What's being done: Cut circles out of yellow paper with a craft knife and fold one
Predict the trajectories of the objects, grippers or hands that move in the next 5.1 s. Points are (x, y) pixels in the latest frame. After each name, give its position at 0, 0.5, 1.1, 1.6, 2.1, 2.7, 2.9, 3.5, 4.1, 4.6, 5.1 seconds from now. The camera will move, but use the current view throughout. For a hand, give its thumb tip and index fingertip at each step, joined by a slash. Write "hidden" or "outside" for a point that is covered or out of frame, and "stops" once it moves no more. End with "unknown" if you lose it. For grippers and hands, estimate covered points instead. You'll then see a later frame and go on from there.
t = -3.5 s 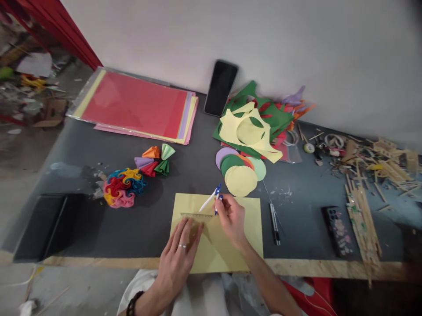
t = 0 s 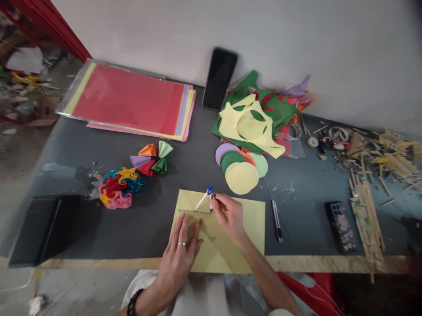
blue and white drawing compass: (207, 195) (207, 195) (207, 195) (207, 194) (207, 194) (207, 194) (207, 195) (208, 198) (202, 209) (187, 210) (184, 204)
right hand: (213, 200)/(208, 200) (214, 200)/(208, 200) (214, 200)/(208, 200) (213, 199)/(208, 200) (213, 200)/(208, 201) (214, 200)/(209, 200) (214, 200)/(208, 200) (213, 202)/(209, 187) (201, 207)/(200, 203) (198, 209)/(188, 207) (189, 202)/(183, 199)

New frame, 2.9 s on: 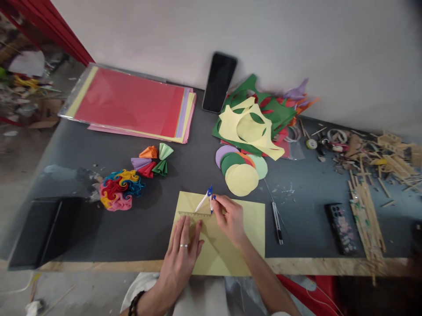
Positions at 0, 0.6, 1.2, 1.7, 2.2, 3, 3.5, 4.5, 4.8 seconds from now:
blue and white drawing compass: (208, 197) (208, 200) (203, 210) (187, 211) (185, 206) (212, 218) (194, 236) (223, 217) (248, 219)
clear plastic set square ruler: (195, 218) (195, 218) (195, 218) (195, 218) (195, 218) (195, 218) (202, 219) (216, 221) (201, 224)
yellow paper sheet: (220, 233) (220, 233) (220, 233) (220, 233) (220, 233) (220, 233) (220, 233) (216, 234) (203, 236)
right hand: (214, 201)/(209, 202) (214, 204)/(209, 188) (201, 209)/(200, 205) (199, 211)/(189, 209) (190, 204)/(184, 201) (216, 229)/(220, 229) (182, 249)/(189, 250) (230, 213)/(239, 237) (271, 212)/(261, 232)

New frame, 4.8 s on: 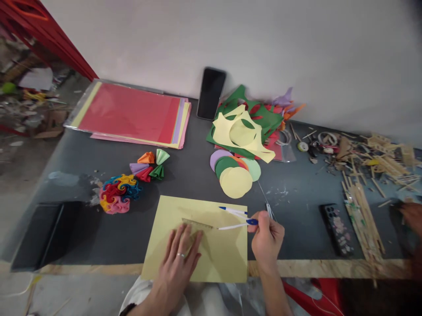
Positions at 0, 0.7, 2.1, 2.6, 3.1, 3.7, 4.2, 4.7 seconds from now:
blue and white drawing compass: (241, 219) (252, 225) (221, 203) (221, 202) (220, 203) (225, 213) (222, 211) (207, 215)
clear plastic set square ruler: (197, 226) (210, 226) stops
left hand: (197, 253)/(202, 234) (211, 251)/(216, 232) stops
right hand: (262, 212)/(254, 232) (272, 221)/(269, 243) (223, 199)/(222, 192) (223, 199)/(222, 192) (222, 200)/(223, 192) (234, 207)/(228, 201) (231, 203)/(220, 201) (223, 217)/(211, 215)

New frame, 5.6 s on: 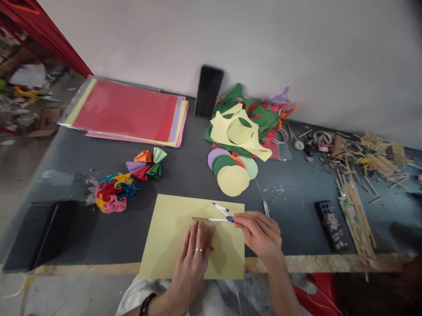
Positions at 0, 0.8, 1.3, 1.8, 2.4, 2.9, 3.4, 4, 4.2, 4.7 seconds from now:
blue and white drawing compass: (224, 215) (203, 230) (218, 220) (258, 252) (249, 230) (259, 207) (250, 219) (237, 236) (229, 222) (211, 202)
clear plastic set square ruler: (206, 222) (164, 224) (170, 223) (173, 222) (175, 230) (186, 209) (202, 226) (199, 223) stops
yellow paper sheet: (196, 236) (198, 236) (197, 235) (197, 235) (197, 235) (208, 206) stops
left hand: (206, 249)/(213, 230) (168, 248)/(172, 228) (174, 251)/(176, 230) (177, 248)/(180, 227) (176, 254)/(183, 234) (180, 235)/(193, 214) (196, 253)/(207, 233) (190, 245)/(203, 229) (190, 242)/(201, 229) (186, 244)/(202, 230)
right hand: (240, 220)/(230, 220) (195, 246)/(197, 248) (213, 216)/(225, 233) (263, 240)/(254, 240) (233, 220)/(237, 216) (247, 197)/(257, 195) (222, 216)/(224, 202) (241, 210)/(231, 198) (228, 219)/(223, 208) (211, 197)/(208, 186)

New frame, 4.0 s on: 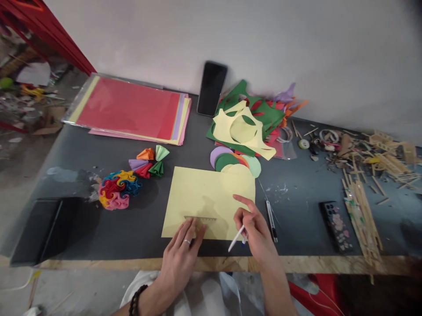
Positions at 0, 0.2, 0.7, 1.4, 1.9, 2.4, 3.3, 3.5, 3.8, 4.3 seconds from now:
blue and white drawing compass: (239, 235) (231, 221) (213, 201) (211, 200) (211, 201) (212, 208) (191, 212) (202, 205) (216, 212) (207, 237)
clear plastic set square ruler: (200, 221) (200, 221) (200, 221) (200, 221) (200, 221) (200, 221) (200, 221) (200, 221) (200, 221) (173, 225)
left hand: (191, 243)/(204, 227) (191, 240)/(203, 227) (187, 242)/(203, 228) (188, 242)/(203, 228) (190, 243)/(203, 228) (193, 247)/(204, 228) (193, 246)/(202, 230) (194, 247)/(204, 228) (192, 245)/(204, 228) (158, 254)/(175, 228)
right hand: (243, 209)/(233, 197) (230, 217)/(225, 207) (213, 196)/(210, 184) (210, 195)/(209, 185) (210, 198)/(211, 185) (216, 198)/(211, 194) (200, 208)/(192, 206) (211, 203)/(206, 201) (227, 216)/(227, 217) (196, 251)/(205, 251)

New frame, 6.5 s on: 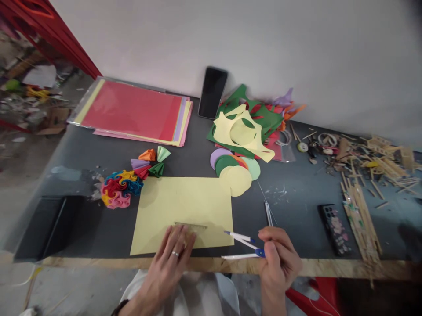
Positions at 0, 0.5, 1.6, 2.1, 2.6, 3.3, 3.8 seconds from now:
blue and white drawing compass: (249, 248) (265, 235) (237, 223) (226, 211) (223, 209) (224, 209) (224, 213)
clear plastic set square ruler: (191, 228) (215, 225) (212, 231) stops
left hand: (185, 257)/(195, 237) (208, 253)/(219, 233) (205, 258)/(215, 239) stops
right hand: (267, 241)/(261, 254) (279, 224)/(270, 240) (237, 220)/(234, 218) (221, 212)/(224, 203) (219, 209)/(221, 201) (218, 209)/(220, 202) (221, 213)/(222, 199)

